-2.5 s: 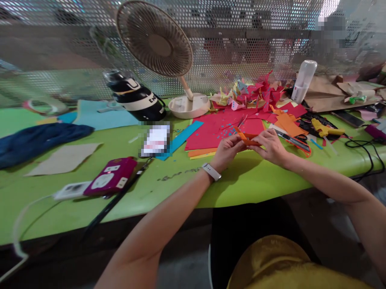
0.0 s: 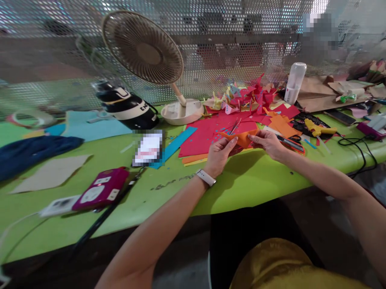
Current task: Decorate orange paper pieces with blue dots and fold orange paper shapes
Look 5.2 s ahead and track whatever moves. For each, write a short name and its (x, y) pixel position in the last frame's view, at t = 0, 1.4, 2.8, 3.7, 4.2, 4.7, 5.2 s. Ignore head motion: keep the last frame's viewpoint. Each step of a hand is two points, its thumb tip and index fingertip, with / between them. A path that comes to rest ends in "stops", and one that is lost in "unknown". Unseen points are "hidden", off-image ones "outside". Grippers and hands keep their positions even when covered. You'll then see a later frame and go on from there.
left hand: (239, 139)/(239, 139) (249, 149)/(247, 145) (245, 151)/(245, 150) (245, 154)/(245, 153) (244, 155)/(242, 152) (232, 138)/(239, 140) (231, 138)/(227, 134)
right hand: (248, 137)/(250, 138) (245, 141)/(252, 144) (242, 141)/(251, 146) (260, 120)/(263, 127) (247, 137)/(248, 148) (245, 144)/(249, 144) (246, 143)/(250, 145)

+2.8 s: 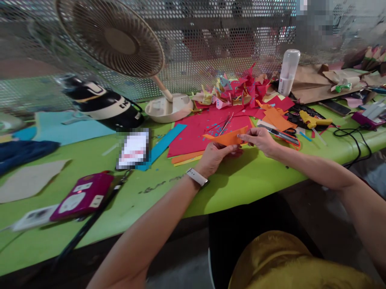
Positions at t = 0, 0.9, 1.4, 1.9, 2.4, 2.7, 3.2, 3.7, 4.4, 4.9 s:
folded orange paper shape: (230, 138) (230, 139) (233, 143) (235, 136) (236, 134) (235, 133) (227, 128) (225, 128) stops
black-handled scissors: (282, 136) (282, 136) (282, 136) (282, 136) (282, 136) (282, 136) (282, 136) (284, 128) (286, 131) (282, 132)
left hand: (239, 147)/(239, 145) (238, 150)/(238, 149) (238, 151)/(236, 148) (224, 134)/(232, 135) (222, 134)/(218, 130) (231, 136)/(228, 141) (229, 136)/(228, 144) (228, 135)/(227, 142) stops
right hand: (235, 136)/(245, 141) (252, 113)/(256, 121) (239, 132)/(242, 144) (239, 140)/(242, 140) (240, 139)/(244, 140) (237, 139)/(243, 140) (259, 128)/(263, 128) (285, 130)/(281, 123) (292, 136)/(290, 132) (289, 137)/(285, 133)

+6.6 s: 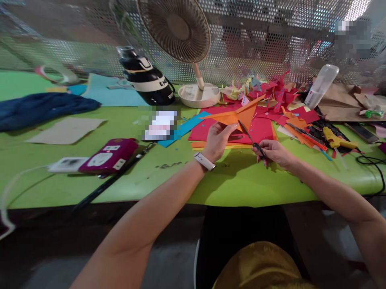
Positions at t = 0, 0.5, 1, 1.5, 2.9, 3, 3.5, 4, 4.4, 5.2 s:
folded orange paper shape: (239, 117) (228, 111) (233, 115) (236, 117) (237, 119) (237, 119) (237, 118) (237, 118) (238, 119) (242, 120)
left hand: (240, 123)/(236, 128) (231, 116)/(226, 121) (237, 120)/(233, 125) (239, 122)/(234, 127) (240, 122)/(236, 128) (240, 122)/(236, 128) (240, 124)/(236, 128) (239, 124)/(235, 129) (241, 125)/(236, 130) (244, 127)/(239, 135)

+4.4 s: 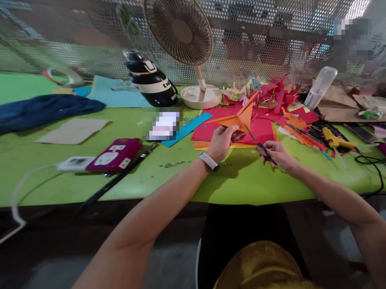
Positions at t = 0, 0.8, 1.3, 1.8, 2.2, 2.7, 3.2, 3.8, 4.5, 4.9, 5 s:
folded orange paper shape: (239, 120) (243, 121) (246, 123) (247, 124) (248, 124) (247, 124) (244, 123) (240, 120) (256, 134) (258, 156) (260, 156)
black-handled scissors: (257, 144) (257, 143) (257, 141) (258, 141) (258, 141) (258, 142) (258, 141) (284, 136) (286, 138) stops
left hand: (242, 126)/(237, 131) (246, 128)/(240, 135) (247, 129)/(242, 137) (249, 130)/(242, 139) (249, 130)/(242, 140) (248, 131)/(243, 136) (245, 130)/(242, 135) (240, 126)/(237, 131) (254, 139)/(252, 146) (261, 158)/(249, 170) (257, 156)/(250, 159)
right hand: (254, 147)/(262, 154) (255, 145)/(262, 154) (255, 145)/(262, 153) (255, 144)/(261, 154) (254, 145)/(261, 154) (254, 146)/(262, 153) (254, 147)/(263, 152) (281, 138)/(286, 140) (274, 141)/(267, 137) (268, 158)/(266, 162) (267, 159)/(266, 163)

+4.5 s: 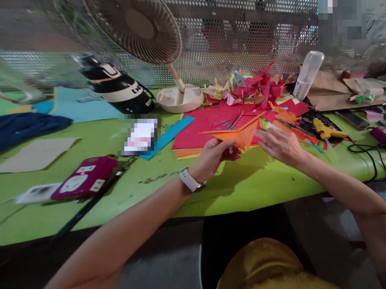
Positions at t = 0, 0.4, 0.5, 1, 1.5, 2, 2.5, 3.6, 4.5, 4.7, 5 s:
folded orange paper shape: (240, 136) (248, 157) (248, 158) (249, 161) (248, 162) (248, 162) (250, 162) stops
left hand: (239, 141)/(237, 148) (247, 162)/(236, 176) (243, 160)/(236, 164) (244, 159)/(242, 159) (241, 159)/(240, 160) (240, 158)/(241, 159) (243, 162)/(244, 159) (246, 170)/(244, 163) (250, 173)/(250, 162) stops
right hand: (262, 140)/(254, 136) (258, 158)/(257, 162) (257, 159)/(257, 163) (256, 161)/(255, 163) (252, 154)/(251, 149) (252, 154)/(251, 155) (253, 154)/(250, 148) (250, 154)/(248, 149) (251, 155)/(253, 148) (255, 155)/(251, 148) (261, 154)/(249, 150)

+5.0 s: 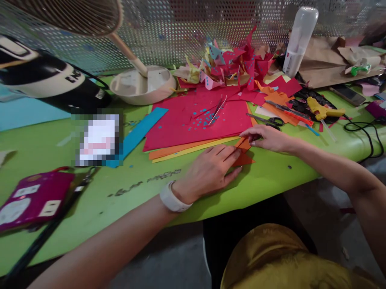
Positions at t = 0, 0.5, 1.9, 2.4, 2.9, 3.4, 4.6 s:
folded orange paper shape: (243, 153) (243, 152) (239, 152) (235, 151) (236, 151) (235, 151) (241, 147)
left hand: (242, 167)/(244, 152) (244, 166)/(246, 153) (228, 156)/(235, 146) (228, 148)/(234, 142) (230, 151)/(235, 149) (229, 150)/(233, 150) (237, 161)/(240, 158)
right hand: (253, 143)/(239, 140) (254, 144)/(240, 141) (255, 152)/(247, 138) (248, 151)/(239, 145) (241, 152)/(241, 152) (238, 149)/(243, 151) (244, 148)/(246, 150)

